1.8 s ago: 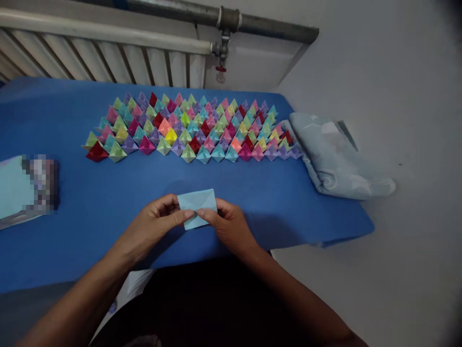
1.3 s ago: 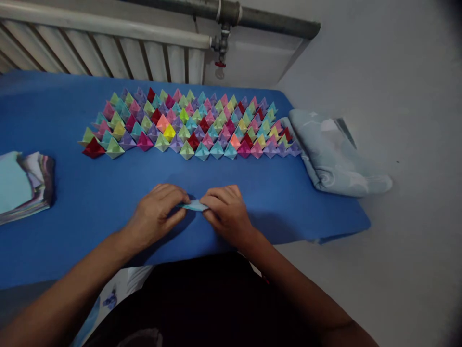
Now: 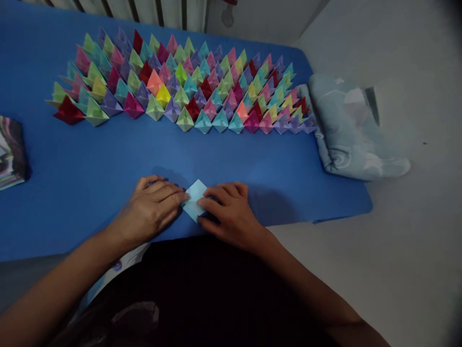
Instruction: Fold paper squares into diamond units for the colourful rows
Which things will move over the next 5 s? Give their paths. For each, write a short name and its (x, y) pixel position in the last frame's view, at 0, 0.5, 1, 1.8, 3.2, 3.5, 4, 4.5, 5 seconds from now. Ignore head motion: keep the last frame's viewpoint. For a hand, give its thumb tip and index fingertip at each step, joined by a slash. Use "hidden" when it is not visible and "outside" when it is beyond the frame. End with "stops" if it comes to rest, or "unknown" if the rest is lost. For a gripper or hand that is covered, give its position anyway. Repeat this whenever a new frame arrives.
light blue origami paper: (196, 200) (194, 199) (194, 199) (195, 199) (198, 194) (199, 194) (199, 190) (203, 189) (204, 192)
left hand: (180, 201)/(189, 197) (165, 195)/(177, 184) (180, 211)/(187, 187) (184, 201)/(192, 194) (187, 196)/(180, 201) (185, 198)/(191, 194) (189, 207)/(204, 200) (180, 206)/(201, 192) (183, 208)/(201, 194)
right hand: (201, 214)/(199, 205) (207, 199)/(201, 200) (207, 195)/(203, 200) (209, 199)/(202, 200) (211, 194)/(214, 199) (212, 194)/(215, 199) (209, 208)/(200, 203) (212, 217)/(204, 199) (210, 219)/(206, 200)

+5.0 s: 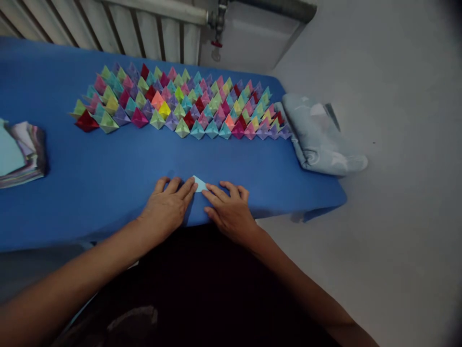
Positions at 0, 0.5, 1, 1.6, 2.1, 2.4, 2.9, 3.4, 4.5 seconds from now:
light blue origami paper: (199, 185) (193, 211) (202, 223) (198, 242) (198, 244) (210, 242) (207, 261) (205, 270) (204, 244)
left hand: (182, 198)/(197, 188) (177, 226)/(192, 213) (188, 236)/(197, 223) (191, 250)/(194, 239) (191, 251)/(188, 248) (193, 246)/(194, 245) (203, 255)/(207, 258) (207, 277)/(205, 265) (210, 255)/(198, 238)
right hand: (205, 208)/(202, 193) (206, 224)/(195, 215) (217, 222)/(208, 219) (208, 242)/(206, 240) (204, 245)/(207, 247) (209, 243)/(211, 241) (216, 255)/(213, 255) (214, 259)/(211, 255) (206, 245)/(215, 232)

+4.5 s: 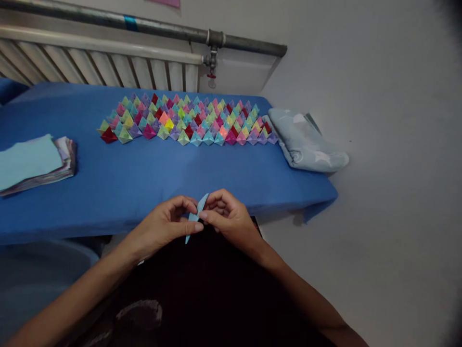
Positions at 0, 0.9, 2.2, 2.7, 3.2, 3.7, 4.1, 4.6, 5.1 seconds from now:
light blue origami paper: (197, 216) (197, 216) (201, 205) (201, 196) (201, 188) (200, 188) (197, 186) (199, 190) (195, 195)
left hand: (202, 225)/(193, 215) (202, 221)/(196, 213) (198, 211)/(198, 205) (197, 205)/(190, 214) (188, 190)/(191, 197) (191, 188)/(195, 186) (188, 187)/(190, 183) (186, 192)/(195, 183) (187, 194)/(188, 189)
right hand: (198, 214)/(206, 207) (199, 211)/(207, 204) (205, 208)/(204, 192) (204, 200)/(202, 180) (202, 196)/(198, 176) (202, 197)/(196, 173) (202, 190)/(201, 177) (209, 190)/(197, 183) (208, 198)/(195, 193)

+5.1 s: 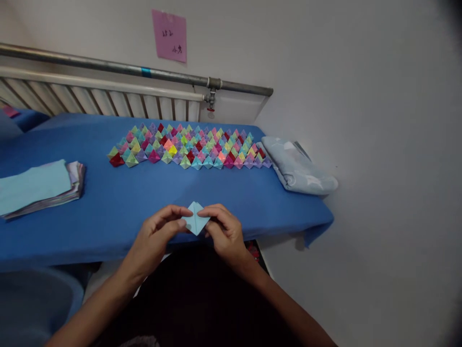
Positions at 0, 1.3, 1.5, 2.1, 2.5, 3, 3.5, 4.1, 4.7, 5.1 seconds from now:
light blue origami paper: (196, 219) (197, 233) (199, 225) (191, 221) (185, 207) stops
left hand: (188, 219)/(189, 213) (199, 233)/(194, 239) (199, 235)/(190, 246) (191, 226)/(185, 233) (188, 200)/(182, 208) (180, 202)/(176, 205) (174, 213)/(181, 210) (173, 209)/(178, 208) (175, 207)/(176, 207) (177, 202)/(175, 206)
right hand: (208, 222)/(196, 217) (198, 215)/(199, 225) (204, 208)/(205, 220) (191, 204)/(198, 214) (192, 189)/(192, 195) (190, 213)/(181, 210) (186, 213)/(183, 209) (185, 211)/(183, 209) (188, 205)/(187, 208) (188, 203)/(188, 207)

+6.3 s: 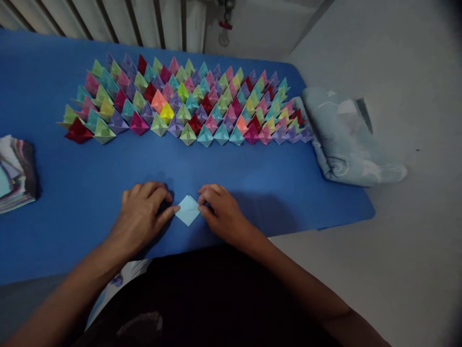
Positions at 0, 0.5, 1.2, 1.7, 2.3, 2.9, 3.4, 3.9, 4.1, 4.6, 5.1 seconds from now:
left hand: (177, 203)/(172, 199) (182, 205)/(181, 203) (183, 203)/(185, 194) (183, 218)/(190, 216) (182, 226)/(193, 222) (184, 224)/(194, 217) (187, 213)/(188, 216) (187, 210)/(182, 214) (188, 209)/(181, 214) (183, 214)/(185, 208) (164, 231)/(183, 219)
right hand: (203, 204)/(199, 206) (210, 202)/(209, 199) (193, 207)/(204, 219) (199, 209)/(192, 209) (207, 218)/(196, 213) (206, 217)/(202, 217) (200, 211)/(201, 214) stops

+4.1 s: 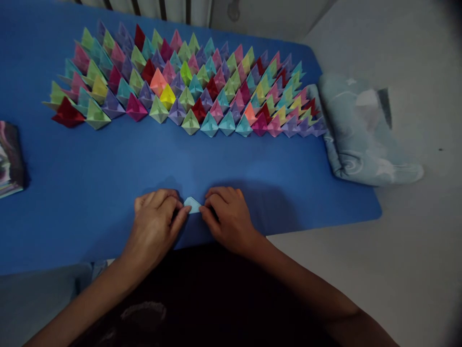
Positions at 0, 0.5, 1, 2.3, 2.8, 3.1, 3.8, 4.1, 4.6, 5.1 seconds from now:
light blue origami paper: (192, 205) (192, 206) (190, 208) (193, 212) (192, 209) (191, 206) (187, 211) (188, 215) (187, 217) (192, 209)
left hand: (189, 205)/(182, 210) (184, 210)/(186, 203) (164, 227)/(183, 215) (178, 218)/(181, 207) (182, 213)/(185, 200) (194, 214)/(193, 197) (182, 198)/(184, 201) (186, 202)/(185, 206) (184, 205)/(185, 207) (188, 205)/(188, 199)
right hand: (202, 205)/(205, 210) (202, 204)/(206, 209) (201, 205)/(206, 210) (206, 216)/(197, 204) (200, 213)/(196, 203) (196, 209)/(195, 208) (186, 215)/(195, 212) (187, 221)/(195, 215) (189, 223)/(191, 214) (196, 209)/(196, 207)

